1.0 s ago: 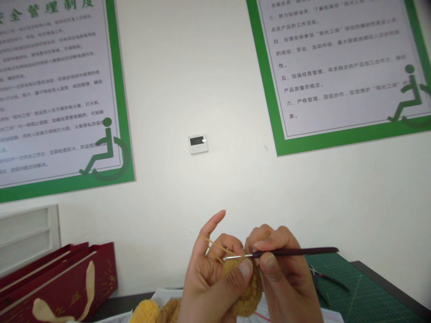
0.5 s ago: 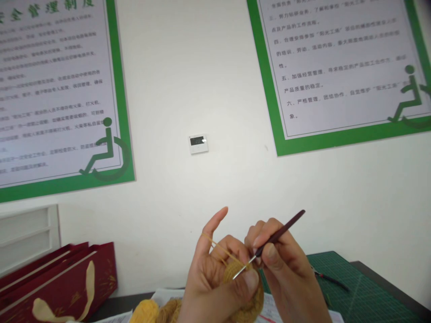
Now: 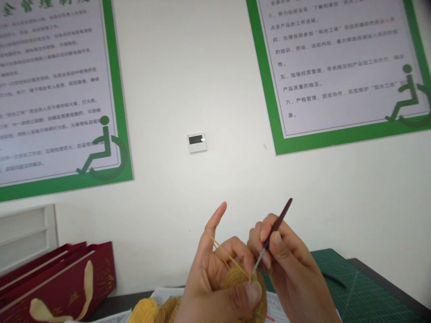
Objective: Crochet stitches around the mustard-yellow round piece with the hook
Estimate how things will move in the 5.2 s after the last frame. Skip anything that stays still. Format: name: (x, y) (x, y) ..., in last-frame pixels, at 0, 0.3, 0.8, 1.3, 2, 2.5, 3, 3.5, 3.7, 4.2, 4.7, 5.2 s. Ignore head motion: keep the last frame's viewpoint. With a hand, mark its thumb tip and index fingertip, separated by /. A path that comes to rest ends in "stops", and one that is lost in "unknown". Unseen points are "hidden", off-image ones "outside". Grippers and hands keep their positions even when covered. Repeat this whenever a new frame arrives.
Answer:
mustard-yellow round crochet piece: (246, 294) (247, 296) (243, 291) (242, 275) (242, 270) (240, 268) (242, 269) stops
crochet hook with maroon handle: (271, 237) (275, 237) (270, 240) (276, 239) (282, 233) (292, 232) (290, 232) (295, 236) (299, 237) (308, 249) (309, 288) (315, 286)
left hand: (261, 286)/(223, 206) (262, 295)/(227, 206) (264, 285)/(243, 221) (248, 259)/(224, 212) (238, 255)/(226, 223) (240, 253)/(225, 223) (245, 258)/(227, 223) (245, 256)/(225, 225) (245, 256)/(223, 224) (245, 256)/(223, 223) (241, 258)/(220, 222) (241, 262)/(222, 222)
right hand: (272, 227)/(261, 245) (279, 231)/(267, 246) (267, 221)/(266, 250) (263, 242)/(259, 245) (277, 232)/(267, 238) (283, 236)/(274, 240) (283, 234)/(273, 237) (283, 240)/(274, 242) (284, 242)/(275, 244) (284, 254)/(276, 254) (275, 278)/(269, 267) (287, 279)/(281, 269)

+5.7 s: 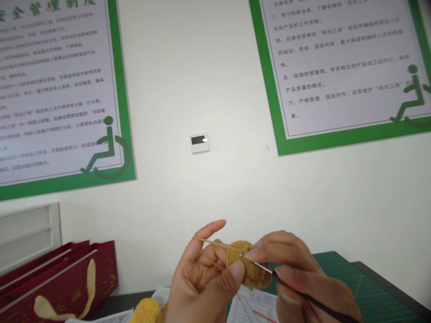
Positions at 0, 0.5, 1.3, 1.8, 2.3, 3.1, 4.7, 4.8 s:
mustard-yellow round crochet piece: (248, 265) (251, 268) (250, 270) (251, 269) (249, 268) (243, 266) (263, 226) (263, 227)
crochet hook with maroon handle: (300, 292) (329, 276) (317, 254) (331, 268) (322, 289) (285, 270) (304, 260) (307, 264)
left hand: (242, 259)/(222, 222) (243, 262)/(224, 223) (245, 264)/(224, 219) (245, 264)/(223, 220) (243, 262)/(222, 218) (244, 257)/(213, 211) unknown
right hand: (284, 284)/(282, 274) (297, 272)/(291, 264) (301, 256)/(292, 251) (293, 268)/(287, 260) (287, 275)/(282, 267) (259, 269)/(257, 267) (271, 231)/(267, 232) (274, 230)/(269, 231)

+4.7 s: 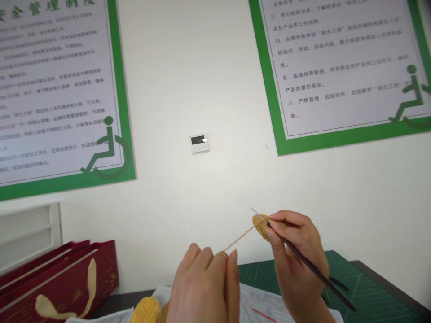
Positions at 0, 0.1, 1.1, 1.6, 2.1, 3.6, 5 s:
mustard-yellow round crochet piece: (262, 226) (262, 226) (242, 273) (237, 284) (246, 282) (245, 297) (247, 269)
crochet hook with maroon handle: (302, 258) (305, 262) (284, 243) (265, 240) (280, 253) (277, 247) (284, 246)
right hand: (269, 231)/(266, 232) (273, 230)/(268, 231) (282, 246)/(271, 248) (267, 232)/(259, 251) (262, 259)/(258, 255) (285, 240)/(271, 253) (266, 246)/(264, 246)

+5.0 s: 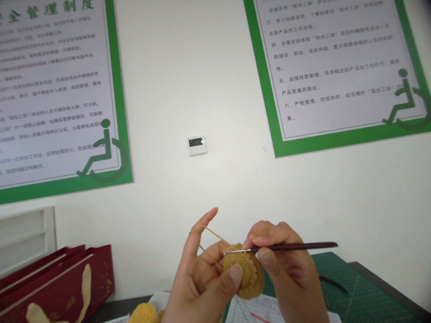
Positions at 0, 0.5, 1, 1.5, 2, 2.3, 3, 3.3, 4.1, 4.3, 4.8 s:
mustard-yellow round crochet piece: (243, 272) (248, 285) (247, 290) (244, 289) (245, 293) (245, 287) (244, 291) stops
crochet hook with maroon handle: (280, 248) (288, 270) (291, 256) (279, 286) (287, 246) (279, 284) (274, 245) (283, 242) (304, 246) (312, 252) (297, 293)
left hand: (240, 260)/(210, 210) (249, 276)/(195, 207) (239, 290)/(228, 214) (246, 278)/(212, 208) (230, 296)/(240, 220) (247, 279)/(222, 210) (249, 286)/(236, 218) (248, 282)/(238, 221) (243, 287)/(240, 224) (243, 286)/(238, 224) (245, 283)/(236, 220)
right hand: (262, 249)/(260, 249) (259, 273)/(259, 275) (285, 262)/(275, 259) (256, 273)/(257, 271) (292, 238)/(281, 255) (257, 270)/(256, 272) (265, 244)/(261, 251) (281, 244)/(272, 249) (302, 254)/(288, 254) (303, 261)/(291, 259) (267, 286)/(272, 286)

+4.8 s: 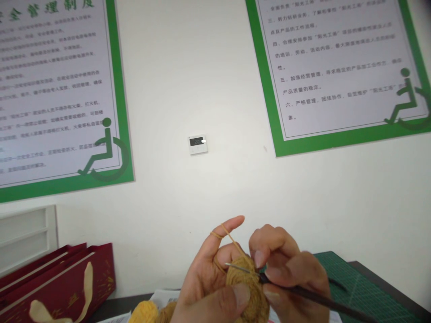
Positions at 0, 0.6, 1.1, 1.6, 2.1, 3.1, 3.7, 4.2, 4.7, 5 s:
mustard-yellow round crochet piece: (247, 291) (241, 283) (239, 281) (239, 278) (238, 273) (244, 288) (240, 278) (240, 284) (247, 289) (243, 284)
crochet hook with maroon handle: (300, 293) (307, 247) (266, 244) (269, 241) (270, 241) (262, 245) (272, 244) (262, 244) (278, 255) (282, 248)
left hand: (248, 282)/(238, 219) (240, 271)/(226, 211) (243, 264)/(236, 223) (248, 261)/(223, 213) (250, 261)/(228, 215) (250, 276)/(228, 216) (253, 274)/(234, 226) (247, 270)/(230, 223) (251, 272)/(235, 225) (249, 266)/(234, 225)
right hand: (270, 285)/(275, 285) (297, 249)/(285, 253) (264, 230)/(264, 259) (262, 226)/(265, 256) (260, 225)/(265, 250) (255, 231)/(261, 254) (262, 228)/(268, 252) (257, 228)/(263, 256) (264, 254)/(261, 255) (267, 247)/(265, 249)

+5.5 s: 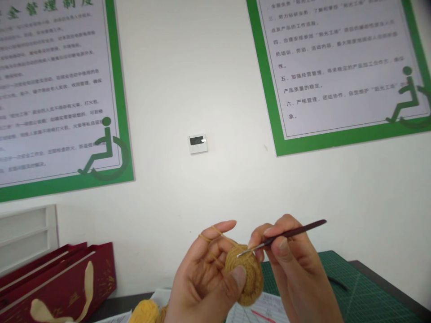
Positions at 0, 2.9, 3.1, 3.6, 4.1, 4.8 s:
mustard-yellow round crochet piece: (244, 275) (249, 274) (245, 276) (245, 279) (243, 281) (246, 288)
crochet hook with maroon handle: (282, 236) (305, 277) (320, 267) (291, 293) (279, 241) (308, 284)
left hand: (243, 262)/(231, 223) (247, 256)/(199, 204) (242, 259)/(207, 205) (242, 260)/(216, 207) (241, 261)/(229, 217) (250, 263)/(227, 218)
right hand: (278, 232)/(270, 239) (278, 272)/(273, 265) (293, 266)/(287, 258) (287, 301)/(280, 291) (277, 237)/(271, 257) (269, 278)/(266, 267)

